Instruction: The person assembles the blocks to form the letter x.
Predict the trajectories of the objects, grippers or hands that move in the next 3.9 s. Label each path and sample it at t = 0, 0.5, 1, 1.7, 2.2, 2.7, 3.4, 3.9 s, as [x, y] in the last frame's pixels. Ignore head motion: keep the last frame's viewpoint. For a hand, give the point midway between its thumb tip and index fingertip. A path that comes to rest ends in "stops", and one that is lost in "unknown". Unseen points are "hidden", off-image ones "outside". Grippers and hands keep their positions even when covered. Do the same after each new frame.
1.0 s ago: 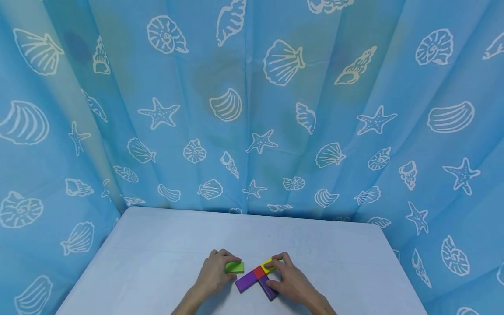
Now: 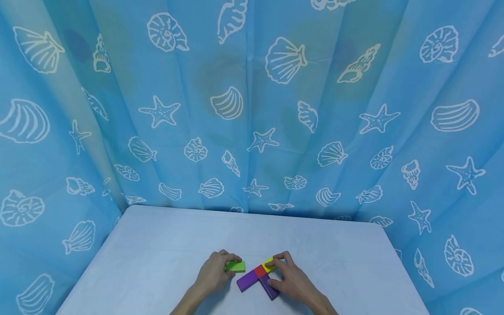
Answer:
green rectangular block: [235, 267] [235, 267] [237, 265] [251, 258] [253, 261] [253, 261] [253, 261] hidden
left hand: [243, 263] [243, 263] [243, 261] [254, 253] [255, 256] stops

